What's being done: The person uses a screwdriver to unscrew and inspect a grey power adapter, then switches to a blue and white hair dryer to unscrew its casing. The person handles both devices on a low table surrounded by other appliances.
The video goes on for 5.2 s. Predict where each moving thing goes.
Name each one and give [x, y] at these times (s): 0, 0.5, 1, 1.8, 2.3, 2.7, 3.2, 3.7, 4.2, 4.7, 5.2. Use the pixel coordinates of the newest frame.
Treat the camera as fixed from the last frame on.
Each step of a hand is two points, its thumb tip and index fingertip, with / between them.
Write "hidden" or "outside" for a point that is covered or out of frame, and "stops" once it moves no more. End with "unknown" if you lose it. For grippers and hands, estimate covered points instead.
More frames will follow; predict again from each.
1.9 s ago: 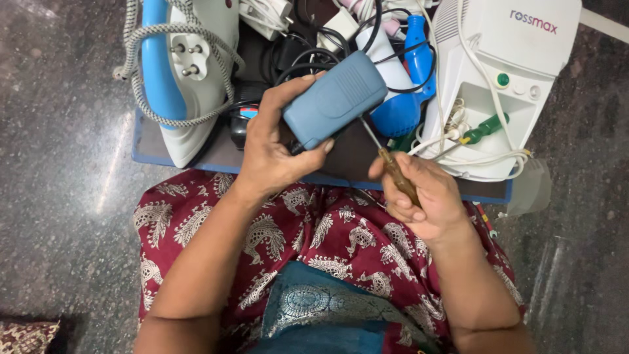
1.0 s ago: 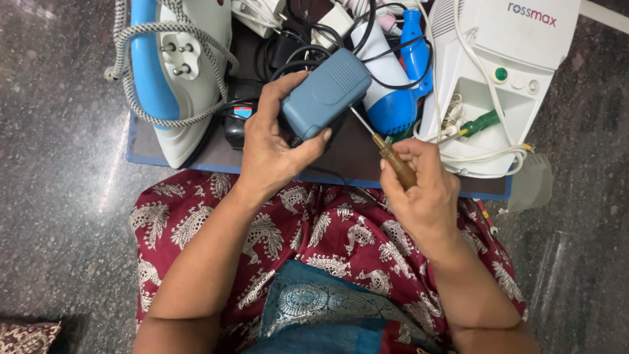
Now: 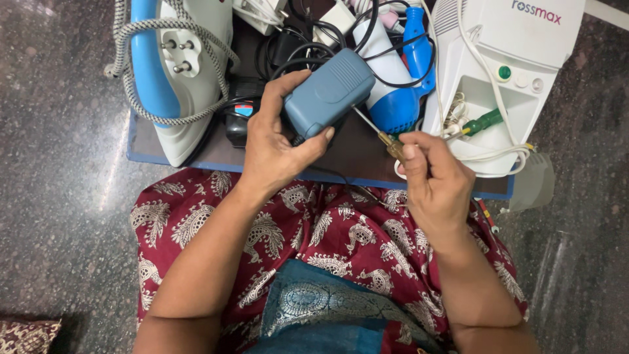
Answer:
blue-grey power adapter with black cord: [329, 93] [329, 94] [326, 93] [348, 65] [351, 71] [348, 73] [342, 72] [339, 100] [367, 123] [362, 118] [363, 119]
amber-handled screwdriver: [391, 145] [389, 144] [389, 140] [401, 126] [421, 136] [406, 132] [384, 138] [433, 168] [411, 161] [416, 145] [417, 142]
left hand: [328, 132]/[304, 73] [329, 130]/[303, 73] [327, 127]/[302, 73] [349, 122]/[317, 40] [350, 125]/[320, 50] [345, 123]/[320, 46] [326, 119]/[320, 49] [328, 138]/[315, 81] [364, 160]/[345, 104] [362, 155]/[338, 104] [363, 158]/[339, 105]
right hand: [408, 144]/[408, 137] [394, 148]/[400, 140] [395, 152]/[402, 140] [415, 133]/[409, 133] [426, 146]/[433, 129] [407, 143]/[423, 128] [400, 134]/[382, 158] [403, 149]/[417, 144] [389, 142]/[399, 137] [385, 143]/[395, 128] [383, 142]/[393, 128]

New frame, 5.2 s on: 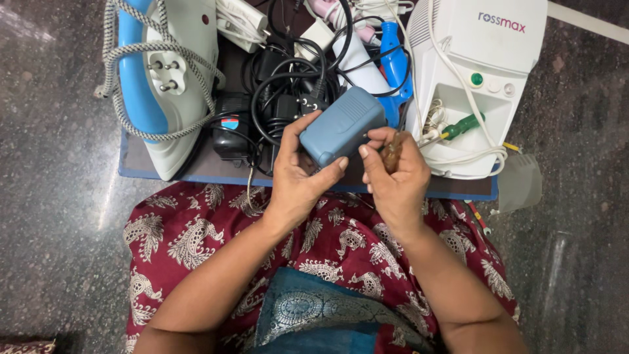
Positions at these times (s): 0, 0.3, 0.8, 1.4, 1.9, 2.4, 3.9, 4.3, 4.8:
amber-handled screwdriver: [395, 146] [394, 138] [386, 153] [362, 148] [360, 149] [381, 150] [365, 140] [360, 143] [368, 137]

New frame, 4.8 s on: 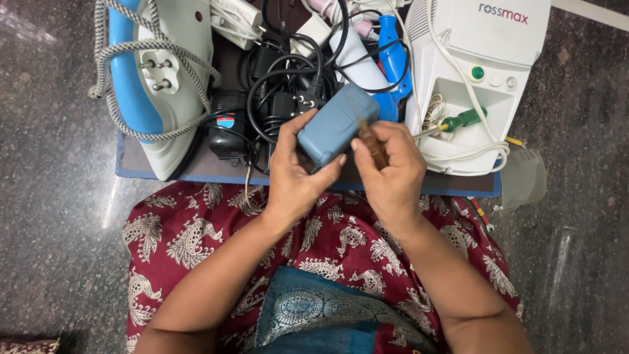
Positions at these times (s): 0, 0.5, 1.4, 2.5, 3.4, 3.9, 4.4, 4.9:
blue-grey power adapter with black cord: [338, 124] [351, 130] [310, 105] [314, 110] [316, 102] [313, 109] [313, 107] [310, 102]
amber-handled screwdriver: [368, 135] [408, 119] [374, 149] [373, 148] [370, 157] [364, 156] [370, 157] [363, 146]
left hand: [343, 158]/[313, 110] [351, 166]/[324, 121] [310, 138]/[283, 95] [317, 147]/[294, 93] [318, 140]/[295, 83] [315, 147]/[294, 91] [314, 146]/[292, 88] [312, 139]/[289, 84]
right hand: [358, 141]/[371, 136] [376, 137]/[390, 127] [380, 159]/[379, 136] [381, 160]/[377, 143] [363, 165]/[376, 147] [363, 167]/[373, 145] [384, 152]/[363, 166] [364, 159]/[375, 144]

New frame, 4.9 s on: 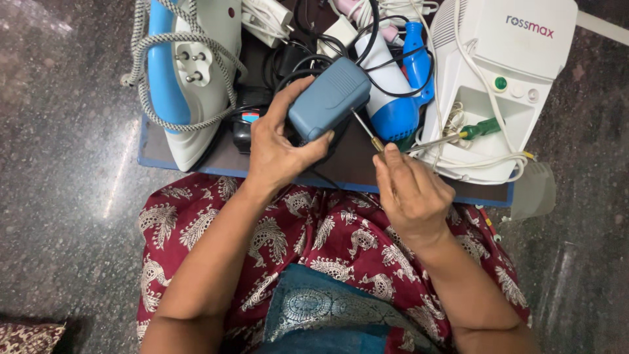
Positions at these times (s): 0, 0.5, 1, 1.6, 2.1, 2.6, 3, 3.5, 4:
blue-grey power adapter with black cord: [329, 99] [332, 103] [317, 92] [358, 133] [363, 133] [361, 134] [328, 113] stops
amber-handled screwdriver: [379, 147] [383, 156] [418, 143] [393, 150] [408, 146] [401, 145] [408, 154] [387, 153] [387, 153]
left hand: [329, 136]/[309, 80] [327, 142]/[316, 82] [315, 119]/[297, 72] [356, 161]/[345, 116] [363, 168]/[346, 111] [361, 165]/[345, 114] [326, 138]/[312, 97] stops
right hand: [380, 159]/[392, 145] [397, 150]/[387, 157] [419, 150]/[409, 140] [379, 151]/[394, 141] [388, 149]/[398, 145] [382, 152]/[393, 146] [405, 164]/[410, 129] [393, 167]/[387, 140] [391, 167]/[387, 140]

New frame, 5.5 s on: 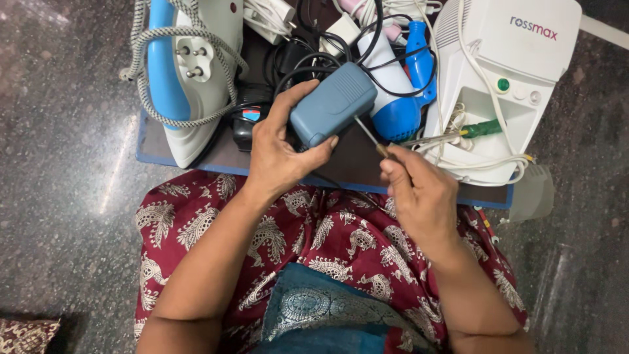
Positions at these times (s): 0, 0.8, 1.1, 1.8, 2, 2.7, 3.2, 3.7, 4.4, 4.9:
blue-grey power adapter with black cord: [333, 104] [286, 74] [269, 69] [286, 59] [181, 81] [347, 161] [332, 210] [337, 224] [313, 179] [327, 177]
amber-handled screwdriver: [384, 151] [375, 158] [367, 139] [361, 139] stops
left hand: [332, 140]/[313, 84] [289, 111]/[255, 56] [244, 93]/[249, 64] [235, 115]/[233, 29] [121, 187]/[121, 8] [341, 195]/[328, 128] [303, 209]/[334, 176] [340, 246]/[327, 198] [291, 157]/[302, 146] [301, 153]/[318, 153]
right hand: [387, 163]/[389, 150] [380, 163]/[384, 156] [371, 161]/[372, 134] [330, 198]/[322, 189] [347, 215]/[341, 209] [396, 187]/[381, 178] [358, 179]/[336, 196] [358, 205]/[361, 194] [349, 226]/[334, 183] [371, 185]/[368, 166]

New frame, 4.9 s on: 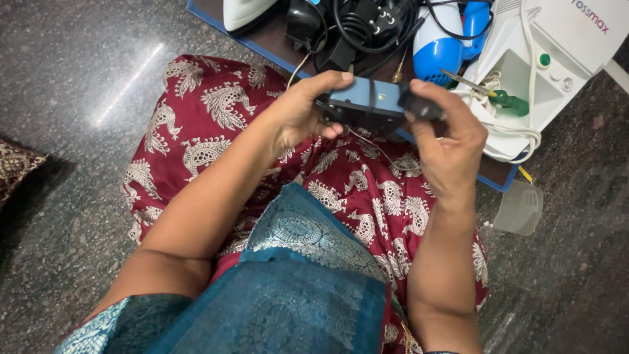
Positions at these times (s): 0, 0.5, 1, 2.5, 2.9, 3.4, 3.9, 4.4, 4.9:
blue-grey power adapter with black cord: [366, 104] [384, 108] [421, 114] [408, 83] [401, 79] [348, 38] [362, 62] [376, 81] [385, 89]
amber-handled screwdriver: [398, 75] [398, 75] [398, 75] [398, 75] [398, 75] [398, 75] [381, 111] [454, 122] [430, 93]
left hand: [350, 77]/[356, 96] [361, 60]/[378, 101] [424, 117]/[422, 89] [395, 116]/[418, 40] [402, 116]/[408, 34] [346, 51]/outside [369, 68]/[374, 28] [375, 95]/[384, 54] [383, 109]/[396, 60]
right hand: [410, 110]/[416, 85] [423, 95]/[442, 86] [484, 100]/[479, 99] [464, 112]/[458, 83] [425, 96]/[432, 72] [448, 121]/[451, 109] [373, 140]/[392, 117] [443, 158]/[453, 139] [415, 141]/[428, 112]

